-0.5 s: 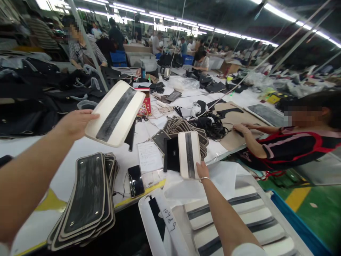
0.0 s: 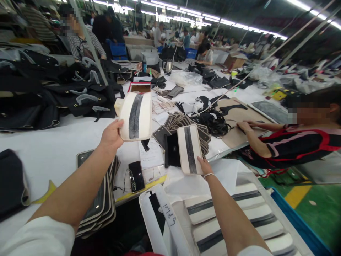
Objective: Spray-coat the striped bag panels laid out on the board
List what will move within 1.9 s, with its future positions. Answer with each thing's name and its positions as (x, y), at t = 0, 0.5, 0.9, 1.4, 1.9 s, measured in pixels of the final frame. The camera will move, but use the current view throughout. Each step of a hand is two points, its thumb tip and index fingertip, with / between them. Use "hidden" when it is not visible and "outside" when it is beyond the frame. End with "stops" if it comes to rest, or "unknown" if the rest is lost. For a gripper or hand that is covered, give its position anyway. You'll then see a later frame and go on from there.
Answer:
white bag panel with dark stripe: (135, 116) (148, 162) (145, 161) (147, 163) (148, 162)
left hand: (124, 122)/(125, 118) (144, 174)/(146, 170) (143, 171)/(138, 160) (150, 177)/(140, 165) (158, 175)/(155, 166)
right hand: (198, 157)/(198, 159) (199, 159)/(196, 160) (202, 158)/(200, 160) (200, 161)/(204, 153) (197, 161)/(197, 155)

